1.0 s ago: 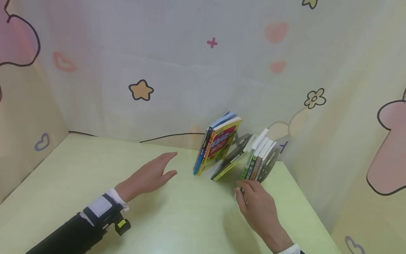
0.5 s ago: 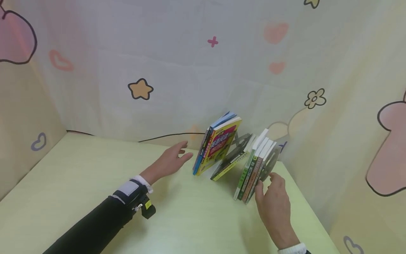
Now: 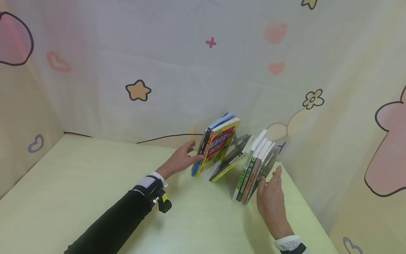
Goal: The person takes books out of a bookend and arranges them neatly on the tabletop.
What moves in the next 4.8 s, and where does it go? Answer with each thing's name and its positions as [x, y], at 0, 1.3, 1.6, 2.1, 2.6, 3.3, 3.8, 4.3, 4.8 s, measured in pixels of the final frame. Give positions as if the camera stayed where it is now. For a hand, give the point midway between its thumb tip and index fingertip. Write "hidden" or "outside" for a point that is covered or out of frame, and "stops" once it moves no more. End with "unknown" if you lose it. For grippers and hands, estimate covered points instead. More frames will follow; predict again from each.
metal bookend rack with books: [232, 157] [232, 158] [230, 157] [222, 157] [212, 156] [200, 156] [193, 156] [189, 155] [188, 154]
purple book with whale cover: hidden hidden hidden hidden [182, 147] [166, 149] [160, 151] [157, 154] [157, 154]
light blue book with red title banner: [258, 174] [258, 173] [256, 173] [249, 171] [237, 169] [226, 167] [220, 165] [215, 163] [214, 162]
left hand: [202, 147] [210, 145] [208, 147] [200, 148] [189, 150] [176, 152] [173, 154] [170, 157] [169, 157]
right hand: [271, 169] [265, 165] [261, 164] [252, 162] [243, 159] [231, 156] [225, 155] [220, 153] [219, 153]

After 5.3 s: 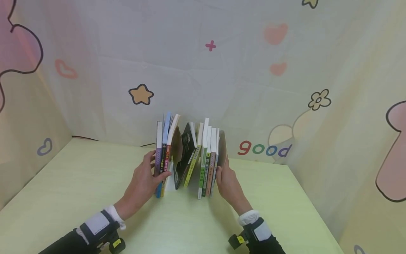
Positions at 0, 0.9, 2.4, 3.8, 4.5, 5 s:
purple book with whale cover: [157, 156] [157, 156] [158, 155] [156, 161] [148, 173] [129, 197]
left hand: [169, 159] [169, 159] [168, 144] [168, 168] [149, 168] [123, 168]

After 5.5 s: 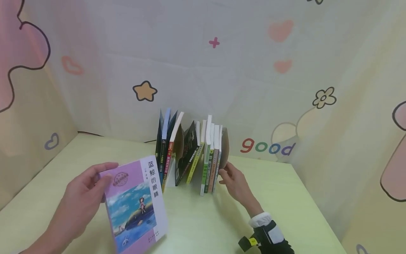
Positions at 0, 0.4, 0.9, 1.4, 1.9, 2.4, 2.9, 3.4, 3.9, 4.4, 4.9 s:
purple book with whale cover: [134, 206] [146, 215] [157, 219] [164, 221] [170, 226] [174, 231] [176, 233] [179, 234] [190, 231] [219, 220] [236, 220]
left hand: [124, 165] [132, 170] [141, 173] [147, 176] [155, 179] [160, 181] [161, 183] [165, 188] [157, 170] [157, 144] [163, 133]
right hand: [221, 162] [223, 170] [212, 182] [199, 189] [189, 200] [183, 211] [185, 212] [190, 212] [200, 209] [229, 200] [247, 202]

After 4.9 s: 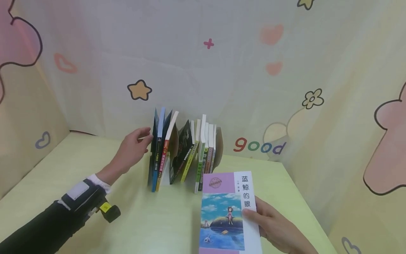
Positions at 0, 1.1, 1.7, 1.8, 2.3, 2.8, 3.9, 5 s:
purple book with whale cover: [230, 215] hidden [235, 234] [236, 235] [240, 236] [240, 236] [238, 236] [237, 234]

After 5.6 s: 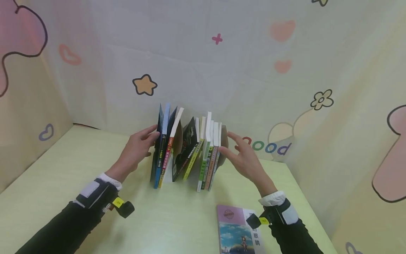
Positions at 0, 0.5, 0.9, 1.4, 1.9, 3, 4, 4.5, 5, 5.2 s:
light blue book with red title banner: [216, 159] [216, 159] [217, 158] [218, 158] [222, 160] [229, 173] [243, 188] [240, 194] [226, 198] [220, 198]
right hand: [225, 140] [219, 141] [222, 141] [225, 145] [231, 156] [241, 180] [262, 187] [260, 189] [246, 189] [240, 188]

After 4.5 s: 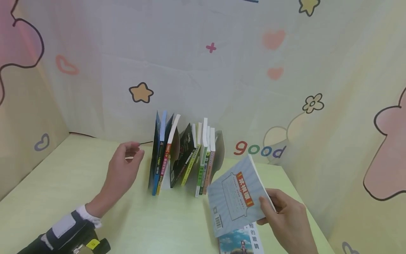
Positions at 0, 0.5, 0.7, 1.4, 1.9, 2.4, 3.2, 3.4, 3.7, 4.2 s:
light blue book with red title banner: [238, 197] [225, 201] [218, 202] [200, 198] [195, 198] [196, 197] [186, 203] [182, 207] [178, 211] [174, 215]
left hand: [149, 146] [176, 173] [189, 187] [205, 206] [200, 207] [191, 200] [184, 192] [179, 191] [174, 190] [166, 191]
right hand: [257, 191] [243, 191] [237, 191] [220, 187] [209, 184] [205, 182] [207, 169] [219, 161] [225, 154] [223, 151]

